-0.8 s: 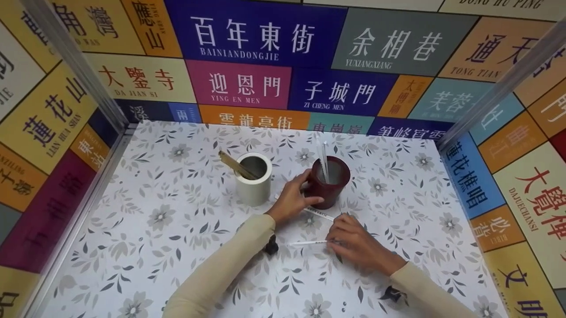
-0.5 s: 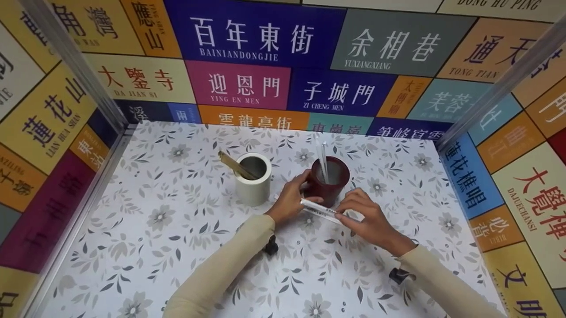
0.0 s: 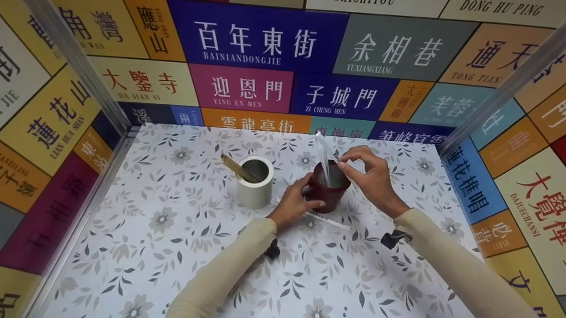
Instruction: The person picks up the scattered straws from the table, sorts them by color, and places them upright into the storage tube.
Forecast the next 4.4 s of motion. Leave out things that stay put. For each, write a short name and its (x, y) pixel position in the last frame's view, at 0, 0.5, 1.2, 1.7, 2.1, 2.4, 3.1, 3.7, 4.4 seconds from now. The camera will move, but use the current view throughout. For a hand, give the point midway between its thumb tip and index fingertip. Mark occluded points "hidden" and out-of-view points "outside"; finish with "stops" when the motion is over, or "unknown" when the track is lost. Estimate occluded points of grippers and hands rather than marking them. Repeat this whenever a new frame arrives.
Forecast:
white paper-wrapped straw: (328, 221) (328, 221) (328, 221) (328, 221) (324, 219) (325, 220) (313, 226) (314, 229) (334, 212)
right hand: (345, 159) (336, 152) (340, 182) (328, 207) (327, 213) (325, 216) (328, 224) (331, 229) (361, 221)

